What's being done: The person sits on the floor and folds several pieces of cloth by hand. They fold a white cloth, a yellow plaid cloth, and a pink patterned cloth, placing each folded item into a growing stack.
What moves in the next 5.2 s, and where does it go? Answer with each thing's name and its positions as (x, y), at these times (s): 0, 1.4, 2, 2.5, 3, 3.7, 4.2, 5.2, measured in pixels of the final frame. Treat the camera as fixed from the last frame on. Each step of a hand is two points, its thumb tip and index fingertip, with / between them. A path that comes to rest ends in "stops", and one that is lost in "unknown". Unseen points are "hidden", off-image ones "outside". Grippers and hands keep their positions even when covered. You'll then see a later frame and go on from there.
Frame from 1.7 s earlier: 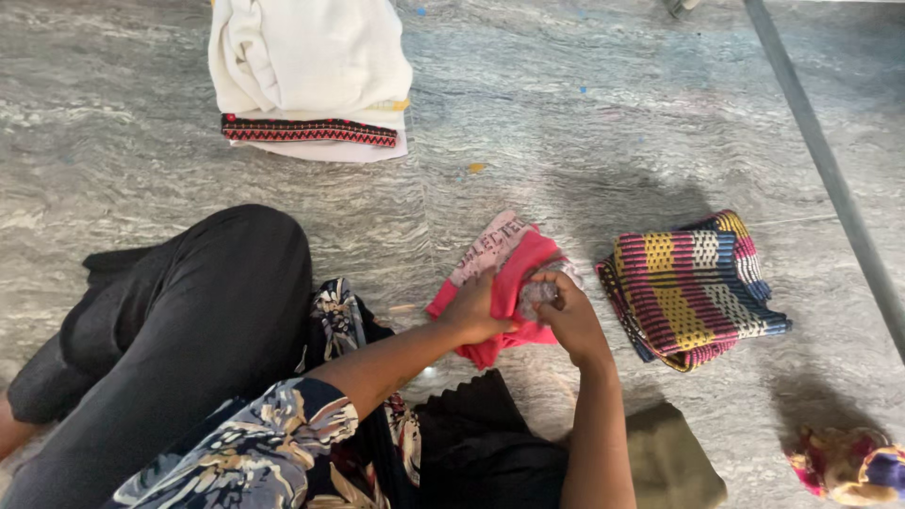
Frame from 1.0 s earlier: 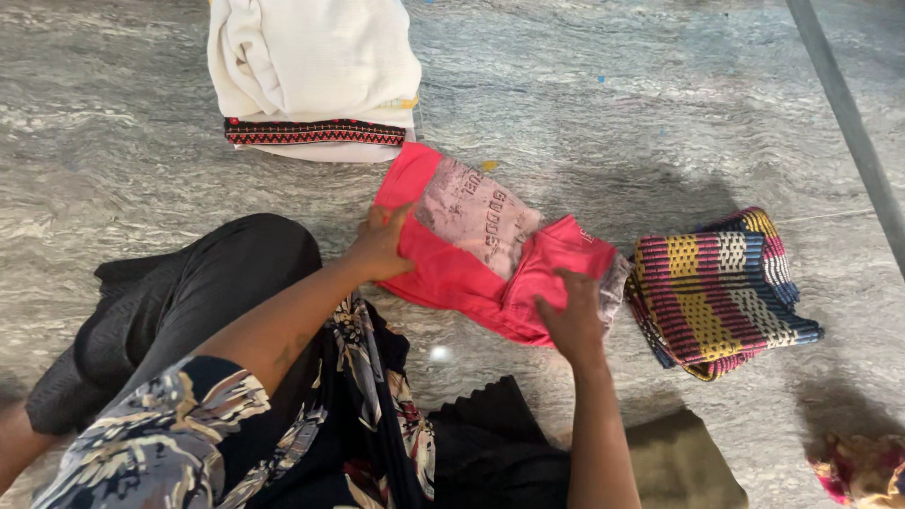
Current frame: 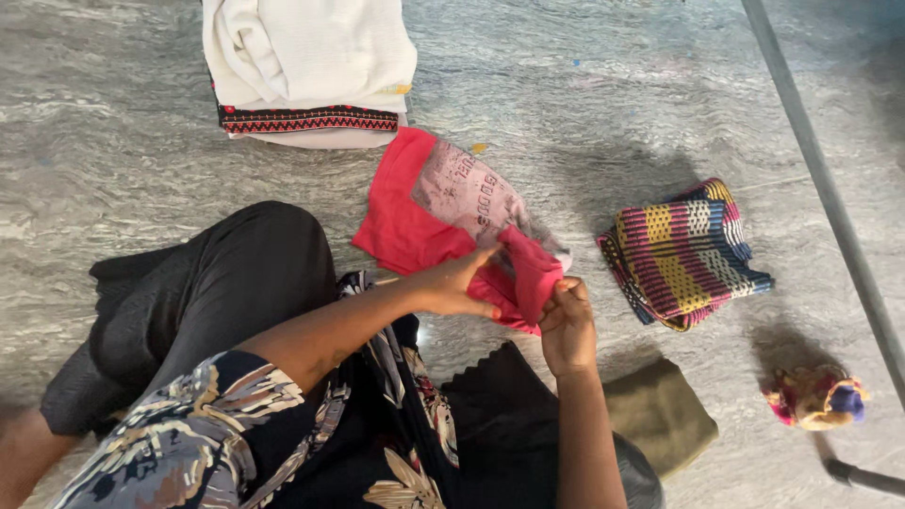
pink printed T-shirt: (467, 233) (466, 238) (478, 245) (474, 247) (470, 248) (473, 248) (478, 248) (485, 254)
left hand: (498, 317)/(500, 244) (486, 284)/(492, 265) (481, 257)/(486, 240) (485, 273)/(472, 275) (493, 293)/(479, 285) (498, 307)/(500, 291) (484, 275)/(489, 256) (475, 242)/(470, 228)
right hand: (562, 289)/(562, 288) (550, 310)/(542, 300) (554, 308)/(543, 294) (538, 315)/(528, 291) (496, 325)/(482, 321) (516, 304)/(511, 300) (563, 293)/(563, 282) (596, 283)/(585, 279)

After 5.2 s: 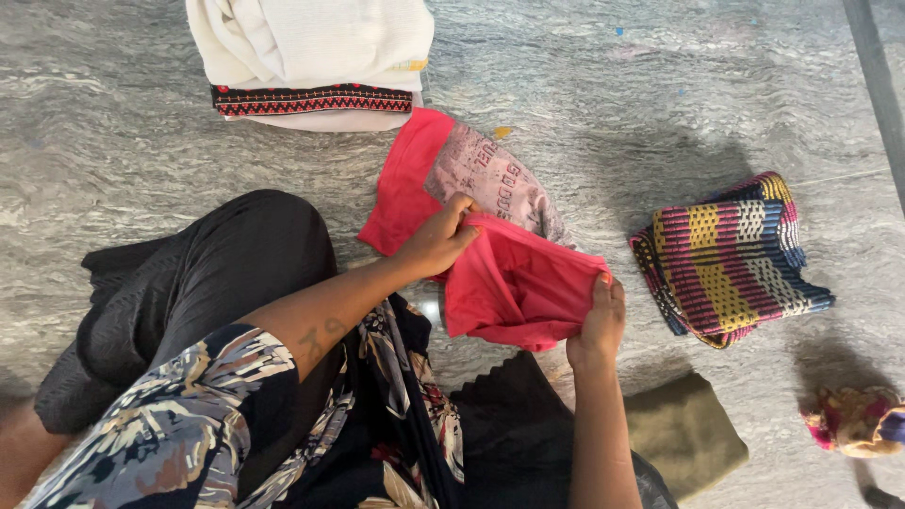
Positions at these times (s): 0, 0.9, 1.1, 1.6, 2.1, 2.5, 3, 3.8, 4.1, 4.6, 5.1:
pink printed T-shirt: (488, 240) (547, 251) (562, 273) (518, 285) (491, 275) (494, 260) (489, 255) (478, 266) stops
left hand: (478, 228)/(473, 212) (450, 243)/(470, 224) (457, 172)/(468, 141) (432, 201)/(433, 181) (446, 273)/(452, 264) (428, 231)/(428, 228) (458, 259)/(468, 256) (464, 332)/(481, 313) (468, 323)/(474, 284) (465, 314)/(481, 299) (460, 300)/(474, 267)
right hand: (606, 277)/(595, 272) (720, 329)/(741, 336) (784, 373)/(789, 373) (662, 352)/(654, 331) (580, 346)/(577, 330) (590, 331)/(589, 339) (587, 305)/(580, 301) (501, 313)/(513, 279) (467, 332)/(477, 292) (477, 304)/(488, 311) (499, 296)/(508, 303)

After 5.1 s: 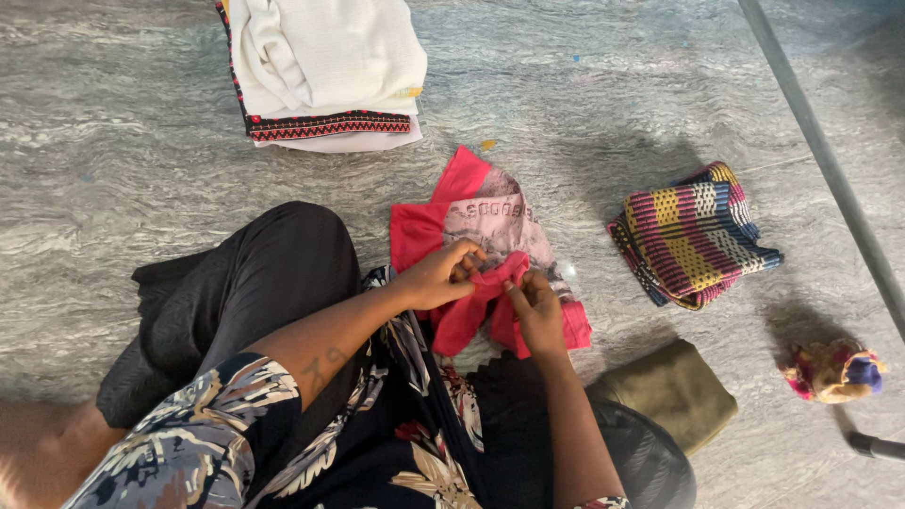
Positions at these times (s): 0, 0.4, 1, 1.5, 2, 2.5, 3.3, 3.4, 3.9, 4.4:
pink printed T-shirt: (488, 262) (488, 261) (487, 256) (485, 257) (482, 255) (480, 249) (480, 248) (485, 251) (510, 255) (487, 248)
left hand: (473, 291)/(482, 260) (476, 268)/(475, 268) (473, 280)/(481, 271) (479, 290)/(483, 255) (470, 255)/(474, 237) (457, 234)/(460, 215) (481, 279)/(490, 270) (477, 267)/(488, 259) (464, 233)/(469, 225) (418, 194)/(423, 189)
right hand: (508, 284)/(515, 289) (526, 278)/(524, 285) (484, 298)/(498, 294) (501, 302)/(497, 283) (503, 303)/(507, 276) (501, 305)/(507, 279) (491, 302)/(504, 302) (504, 296)/(511, 284) (596, 284)/(600, 274) (585, 292)/(578, 292)

